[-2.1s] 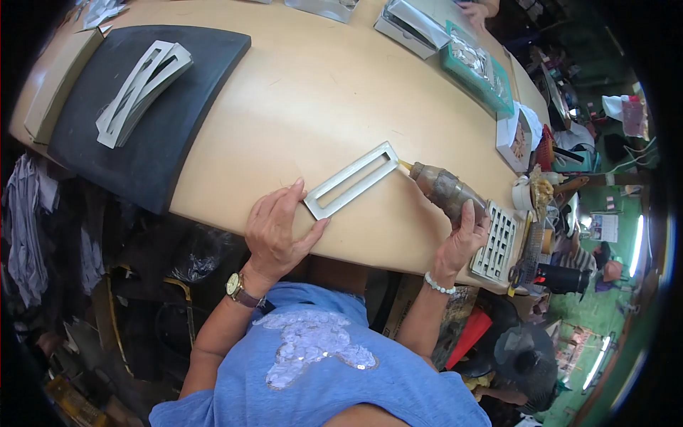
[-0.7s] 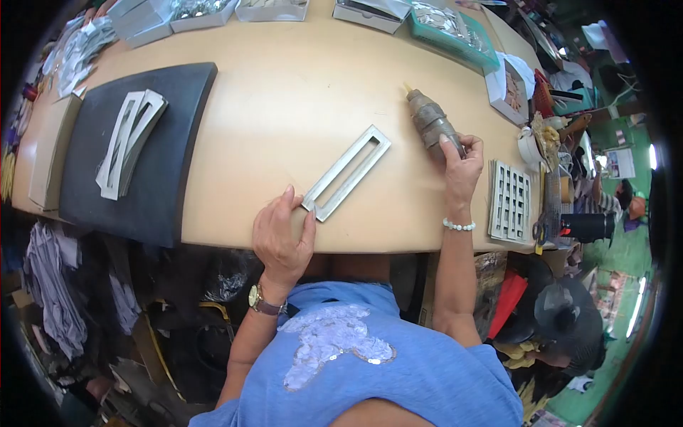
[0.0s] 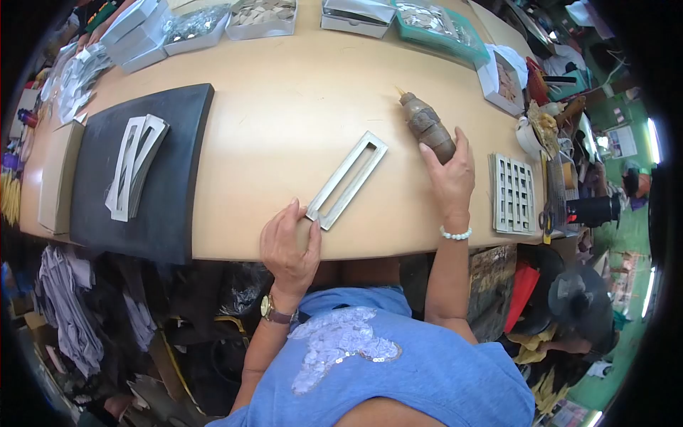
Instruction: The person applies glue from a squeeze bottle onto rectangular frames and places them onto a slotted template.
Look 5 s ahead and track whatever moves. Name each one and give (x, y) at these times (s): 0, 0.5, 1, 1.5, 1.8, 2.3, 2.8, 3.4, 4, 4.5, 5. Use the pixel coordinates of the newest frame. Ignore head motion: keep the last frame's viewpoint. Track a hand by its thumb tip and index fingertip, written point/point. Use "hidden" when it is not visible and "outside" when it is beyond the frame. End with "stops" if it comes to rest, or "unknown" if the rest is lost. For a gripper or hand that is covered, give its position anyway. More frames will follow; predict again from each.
brown glue squeeze bottle with yellow nozzle: (428, 127) (426, 145) (422, 145) (395, 185) (373, 210) (427, 111) (434, 115) (434, 115) (434, 115) (434, 115) (447, 121)
pale rectangular slotted frame: (347, 180) (347, 180) (347, 180) (347, 180) (347, 180) (347, 180) (343, 179) (452, 161) (511, 166) stops
left hand: (311, 224)/(293, 198) (311, 223)/(293, 197) (311, 223)/(296, 200) (310, 223)/(292, 198) (295, 225)/(284, 198) (312, 223)/(288, 197) (312, 224)/(292, 198) (311, 225)/(292, 198) (308, 225)/(294, 199) (311, 224)/(296, 200) (324, 227)/(293, 199)
right hand: (430, 143)/(453, 128) (445, 152)/(461, 132) (442, 144)/(453, 129) (413, 185)/(426, 160) (399, 205)/(407, 176) (439, 123)/(452, 117) (383, 149)/(378, 137) (503, 147)/(496, 140) (539, 167)/(535, 167) (491, 134)/(496, 124) (448, 144)/(477, 118)

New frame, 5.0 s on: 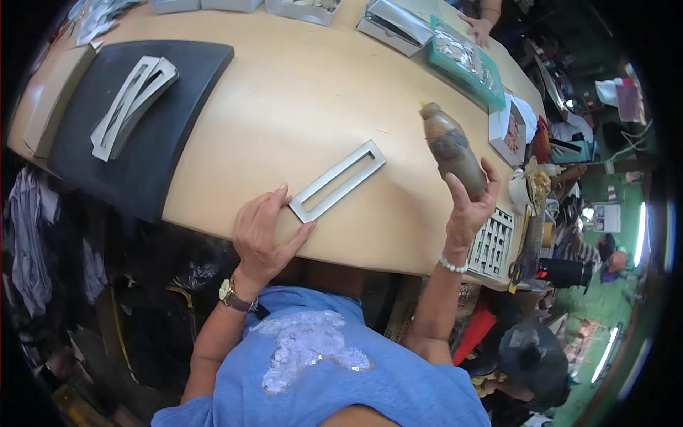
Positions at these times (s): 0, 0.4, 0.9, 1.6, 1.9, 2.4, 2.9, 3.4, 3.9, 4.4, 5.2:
brown glue squeeze bottle with yellow nozzle: (452, 152) (430, 169) (425, 164) (379, 199) (368, 216) (440, 186) (425, 193) (368, 236) (434, 145) (438, 150) (438, 150)
pale rectangular slotted frame: (337, 181) (337, 181) (337, 181) (337, 181) (337, 181) (337, 181) (337, 181) (337, 181) (337, 181) (341, 178) (504, 240)
left hand: (305, 222)/(283, 185) (303, 222)/(284, 186) (304, 221)/(285, 185) (303, 221)/(281, 183) (303, 221)/(274, 180) (304, 220)/(276, 179) (303, 220)/(280, 180) (284, 208)/(281, 180) (297, 215)/(282, 181) stops
right hand: (448, 174)/(482, 158) (451, 176)/(464, 169) (444, 165)/(456, 165) (395, 199)/(417, 194) (395, 211)/(404, 199) (466, 191)/(470, 186) (450, 195)/(454, 193) (394, 233)/(403, 219) (440, 157)/(450, 157) (394, 159)/(390, 143) (532, 247)/(527, 245)

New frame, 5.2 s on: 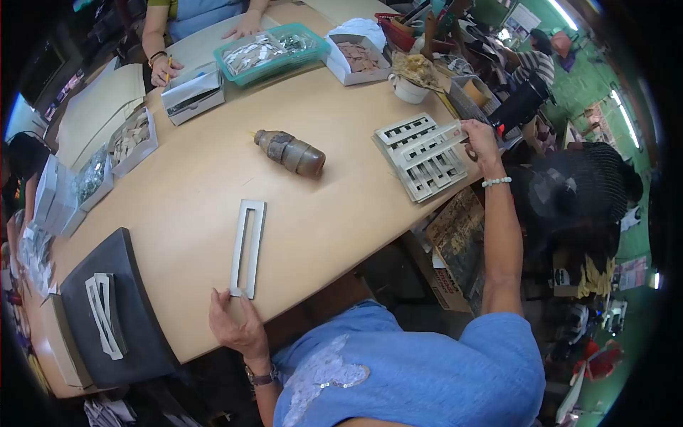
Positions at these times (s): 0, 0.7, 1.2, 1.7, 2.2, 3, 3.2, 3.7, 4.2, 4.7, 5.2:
brown glue squeeze bottle with yellow nozzle: (290, 153) (290, 153) (283, 151) (285, 180) (282, 181) (279, 202) (271, 233) (287, 219) (311, 186) (307, 195) (288, 266)
right hand: (461, 122)/(456, 125) (456, 117)/(458, 113) (287, 172)/(305, 133) (296, 178)/(310, 147) (290, 173)/(305, 155) (285, 190)/(298, 172) (277, 223)/(289, 201) (304, 203)/(301, 189) (330, 174)/(334, 163) (323, 185)/(328, 170) (300, 255)/(305, 229)

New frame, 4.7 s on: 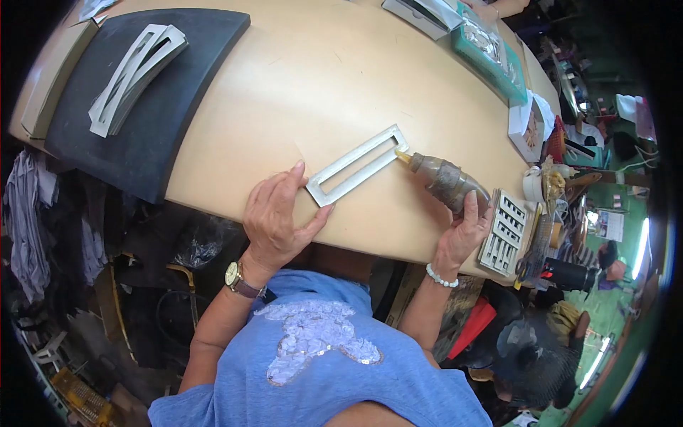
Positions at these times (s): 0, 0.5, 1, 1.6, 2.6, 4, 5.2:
brown glue squeeze bottle with yellow nozzle: (448, 183) (392, 220) (465, 126) (459, 131) stops
pale rectangular slotted frame: (357, 165) (357, 165) (353, 155) (351, 149) (498, 260) stops
left hand: (323, 204)/(299, 161) (302, 193)/(301, 160) (313, 195)/(299, 159) (316, 199)/(301, 160) (309, 196)/(303, 165) (540, 222)/(536, 200) (527, 199)/(504, 173)
right hand: (470, 193)/(478, 186) (417, 224)/(433, 207) (469, 146)/(474, 147) (408, 123)/(407, 113) (527, 268)/(524, 264) (524, 306)/(524, 288) (553, 226)/(532, 202)

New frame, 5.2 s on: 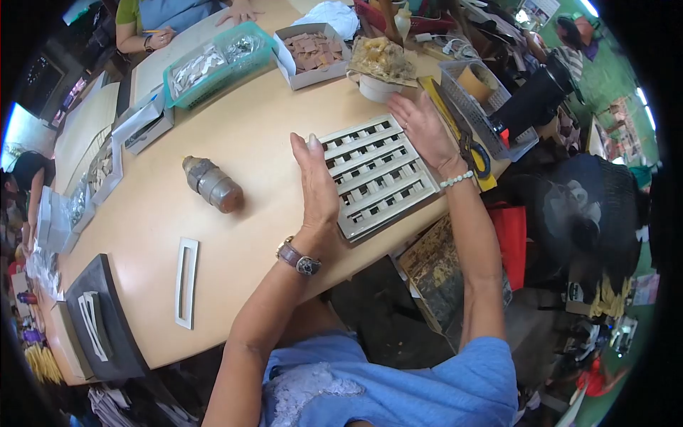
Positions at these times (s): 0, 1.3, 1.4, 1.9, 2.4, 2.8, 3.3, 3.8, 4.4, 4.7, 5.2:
brown glue squeeze bottle with yellow nozzle: (213, 184) (213, 184) (213, 184) (212, 216) (208, 223) (210, 220) (204, 223) (202, 239) (196, 303) (233, 245) (237, 225)
left hand: (312, 139)/(296, 137) (221, 311)/(182, 285) (198, 320)/(158, 302) (191, 326)/(153, 315) (189, 330)/(147, 321) (188, 330)/(148, 320) unknown
right hand: (425, 91)/(389, 98) (223, 211)/(237, 167) (206, 206)/(224, 163) (203, 227)/(217, 183) (201, 223)/(209, 204) (202, 221)/(213, 200) (195, 223)/(207, 205) (193, 239)/(204, 219) (187, 306)/(195, 280) (227, 240)/(237, 220) (236, 222)/(244, 204)

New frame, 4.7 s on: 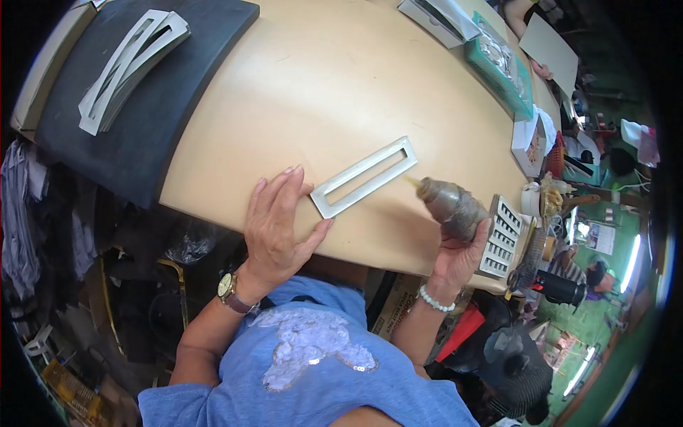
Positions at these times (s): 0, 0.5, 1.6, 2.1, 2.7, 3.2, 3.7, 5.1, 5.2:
brown glue squeeze bottle with yellow nozzle: (451, 208) (459, 197) (474, 172) (467, 150) (467, 150) (467, 150) (467, 150) (462, 183) (461, 181)
pale rectangular slotted frame: (364, 177) (364, 177) (365, 168) (361, 166) (505, 194) (518, 247) (513, 248) (522, 259) (522, 259)
left hand: (322, 220)/(297, 164) (319, 219)/(298, 165) (313, 206)/(300, 164) (319, 209)/(305, 167) (315, 209)/(308, 172) (315, 211)/(315, 174) (314, 209)/(313, 175) (322, 218)/(305, 173) (322, 219)/(305, 173)
right hand: (484, 221)/(478, 205) (479, 207)/(486, 201) (500, 194)/(496, 179) (426, 141)/(423, 136) (540, 235)/(539, 229) (513, 281)/(518, 277) (513, 279)/(514, 276) (478, 194)/(490, 188) (477, 193)/(489, 188)

